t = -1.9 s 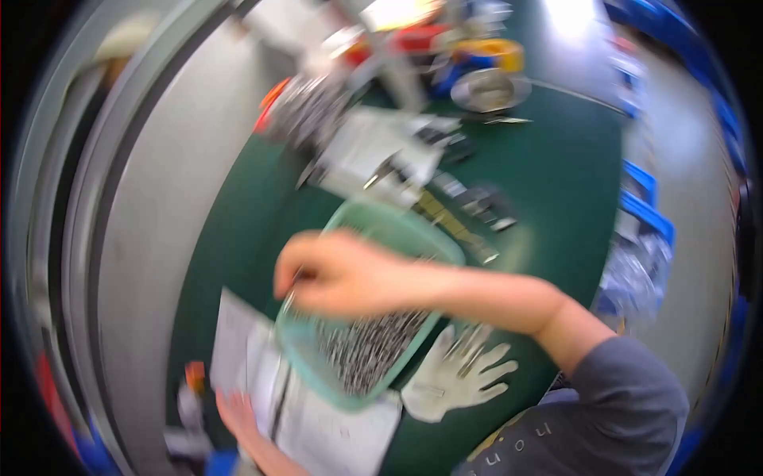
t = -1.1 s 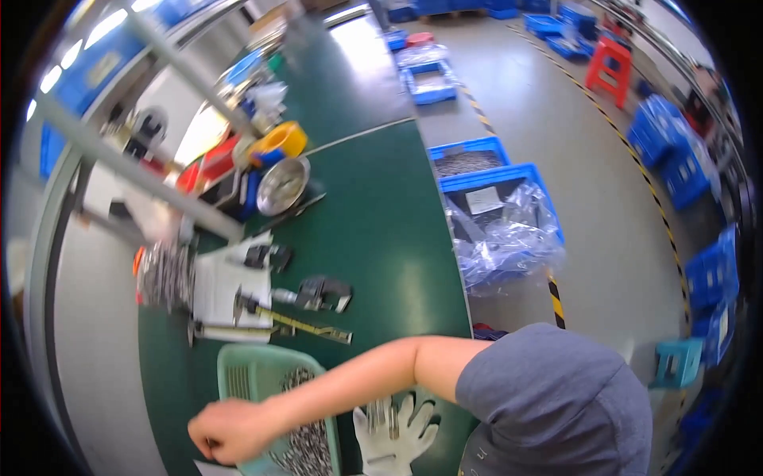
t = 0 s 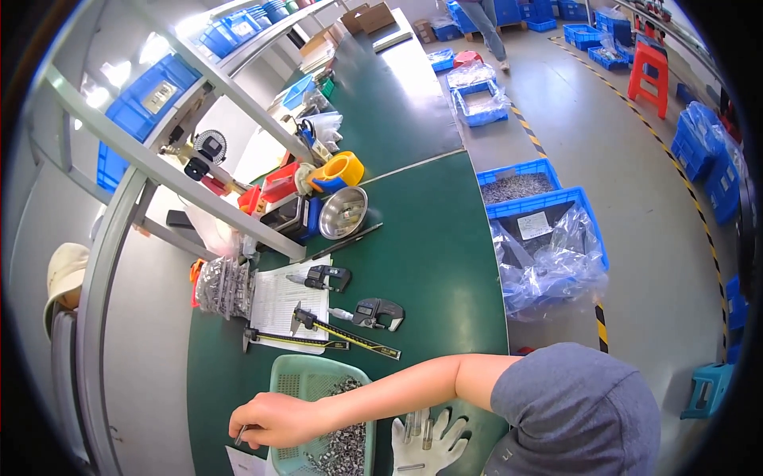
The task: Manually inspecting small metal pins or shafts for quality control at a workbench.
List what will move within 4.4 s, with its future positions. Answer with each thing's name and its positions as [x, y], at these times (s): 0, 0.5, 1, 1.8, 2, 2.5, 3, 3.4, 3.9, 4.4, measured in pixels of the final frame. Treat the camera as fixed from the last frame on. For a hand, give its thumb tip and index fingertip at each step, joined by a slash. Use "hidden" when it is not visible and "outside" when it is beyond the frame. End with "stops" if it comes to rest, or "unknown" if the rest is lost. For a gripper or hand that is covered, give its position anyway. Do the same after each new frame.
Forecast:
left hand: outside [405, 430]/[413, 410] [447, 445]/[446, 421] [361, 463]/[347, 453] [331, 461]/[323, 454] [265, 450]/[273, 452] [277, 460]/[286, 456] [292, 465]/[295, 459] [283, 467]/[289, 459] [336, 463]/[326, 460]
right hand: [248, 435]/[241, 436] [380, 193]/[365, 181] [467, 153]/[457, 140] [228, 411]/[225, 415] [228, 401]/[226, 407] [244, 447]/[238, 444] [279, 454]/[280, 458] [291, 452]/[297, 457] [293, 461]/[298, 454] [274, 440]/[282, 436]

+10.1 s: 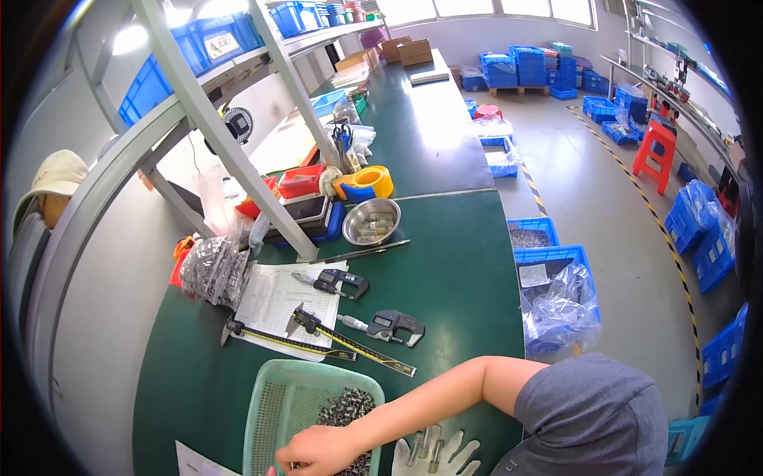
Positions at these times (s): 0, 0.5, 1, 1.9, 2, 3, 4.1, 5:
left hand: [292, 475]/[271, 469] outside/[277, 471] outside/[264, 472] outside/[273, 474] outside/[272, 471] outside [278, 473]/[277, 465] outside/[287, 469]
right hand: [292, 475]/[294, 467] [272, 439]/[283, 436] [273, 453]/[295, 450] [276, 475]/[298, 468] [277, 474]/[297, 467] outside [283, 460]/[297, 451] outside/[285, 474]

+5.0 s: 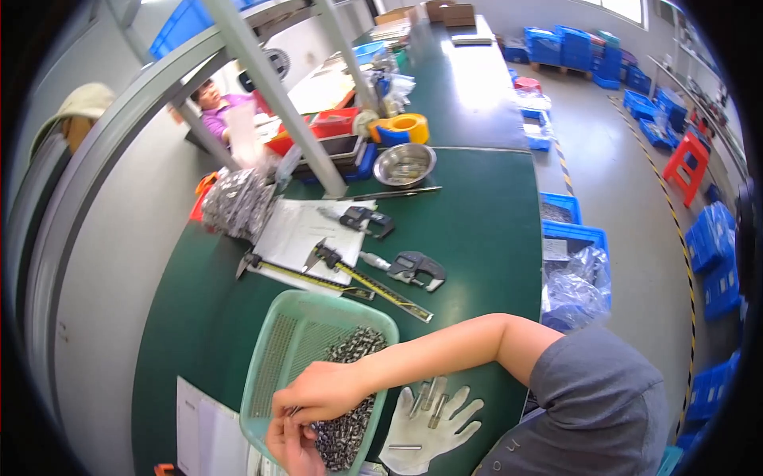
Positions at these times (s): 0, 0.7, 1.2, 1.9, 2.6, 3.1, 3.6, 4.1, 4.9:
steel gauge pin: [292, 411] [280, 416] [281, 414] [283, 412] [288, 406] [304, 399] [309, 397] [302, 401] [302, 391]
left hand: [284, 416]/[287, 408] [272, 419]/[273, 414] [313, 365]/[316, 358] [280, 398]/[287, 392] [335, 438]/[331, 440] [290, 414]/[292, 403] [308, 412]/[299, 405] [303, 416]/[290, 407] [341, 430]/[336, 426]
right hand: [301, 421]/[285, 412] [289, 410]/[285, 403] [273, 407]/[274, 401] [294, 421]/[291, 413] [298, 402]/[292, 392] [310, 399]/[302, 391] [320, 395]/[307, 390] [310, 397]/[300, 392] [310, 390]/[300, 382]

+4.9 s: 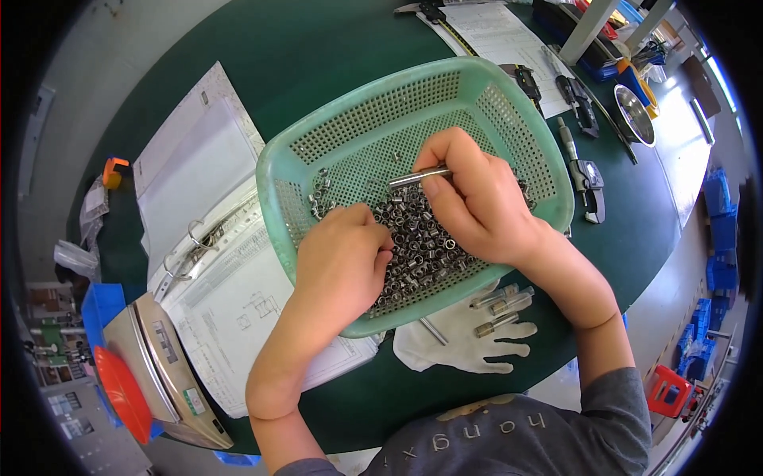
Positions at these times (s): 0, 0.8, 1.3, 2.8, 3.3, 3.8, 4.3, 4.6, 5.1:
steel gauge pin: [418, 177] [407, 191] [402, 201] [410, 195] [404, 190] [377, 205] [379, 181] [366, 173] [412, 164]
left hand: [382, 253]/[382, 243] [383, 212]/[380, 188] [392, 217]/[383, 185] [374, 217]/[372, 193] [373, 209]/[370, 191] [364, 217]/[354, 197] [334, 196]/[325, 189] [336, 183]/[332, 176] [393, 254]/[394, 240]
right hand: [428, 185]/[431, 164] [422, 197]/[424, 179] [412, 209]/[410, 185] [427, 200]/[423, 185] [422, 197]/[419, 180] [396, 217]/[391, 194] [409, 187]/[403, 168] [448, 151]/[426, 118] [427, 161]/[446, 169]

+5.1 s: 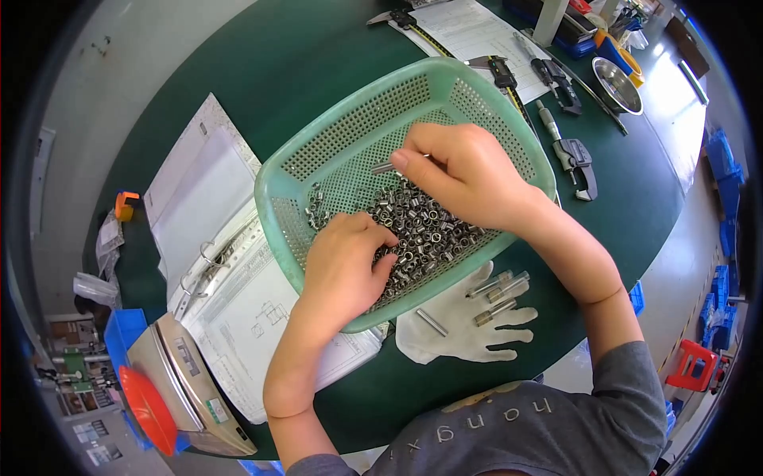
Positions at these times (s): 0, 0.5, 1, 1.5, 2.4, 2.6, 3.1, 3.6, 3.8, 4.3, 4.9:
steel gauge pin: [386, 168] [376, 184] [374, 204] [379, 212] [425, 155] [419, 139] [423, 133] [396, 155] [394, 180] [382, 188] [377, 199]
left hand: [386, 254]/[386, 240] [386, 244]/[381, 245] [366, 221]/[354, 219] [372, 229]/[365, 208] [409, 224]/[404, 218] [404, 173]/[393, 171] [415, 157]/[402, 152] [358, 174]/[357, 170] [372, 219]/[373, 210] [365, 214]/[355, 201] [366, 219]/[354, 202]
right hand: [398, 163]/[420, 167] [389, 182]/[411, 182] [392, 194]/[418, 193] [386, 220]/[405, 202] [441, 152]/[433, 149] [444, 125]/[434, 121] [442, 120]/[435, 117] [409, 162]/[402, 144] [406, 183]/[404, 162] [397, 193]/[395, 171] [397, 205]/[390, 184]

